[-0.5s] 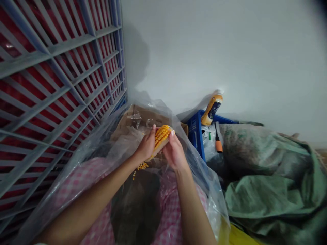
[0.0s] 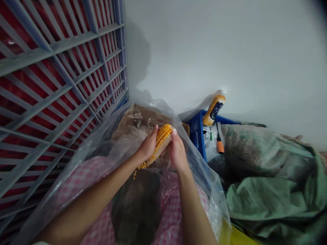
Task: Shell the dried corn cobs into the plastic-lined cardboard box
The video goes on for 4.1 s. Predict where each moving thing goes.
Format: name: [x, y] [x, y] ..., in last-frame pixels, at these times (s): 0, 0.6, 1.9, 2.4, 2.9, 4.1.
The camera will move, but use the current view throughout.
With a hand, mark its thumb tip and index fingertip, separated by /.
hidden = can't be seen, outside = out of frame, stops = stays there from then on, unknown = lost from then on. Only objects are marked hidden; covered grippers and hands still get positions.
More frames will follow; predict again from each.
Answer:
dried yellow corn cob: [161, 142] [163, 142] [163, 143] [168, 139] hidden [161, 136]
left hand: [157, 124]/[169, 134] [157, 125]/[170, 136] [160, 125]/[169, 134] [164, 133]/[166, 142] unknown
right hand: [171, 130]/[162, 133] [173, 134]/[166, 134] [175, 135]/[164, 130] [184, 127]/[171, 140] unknown

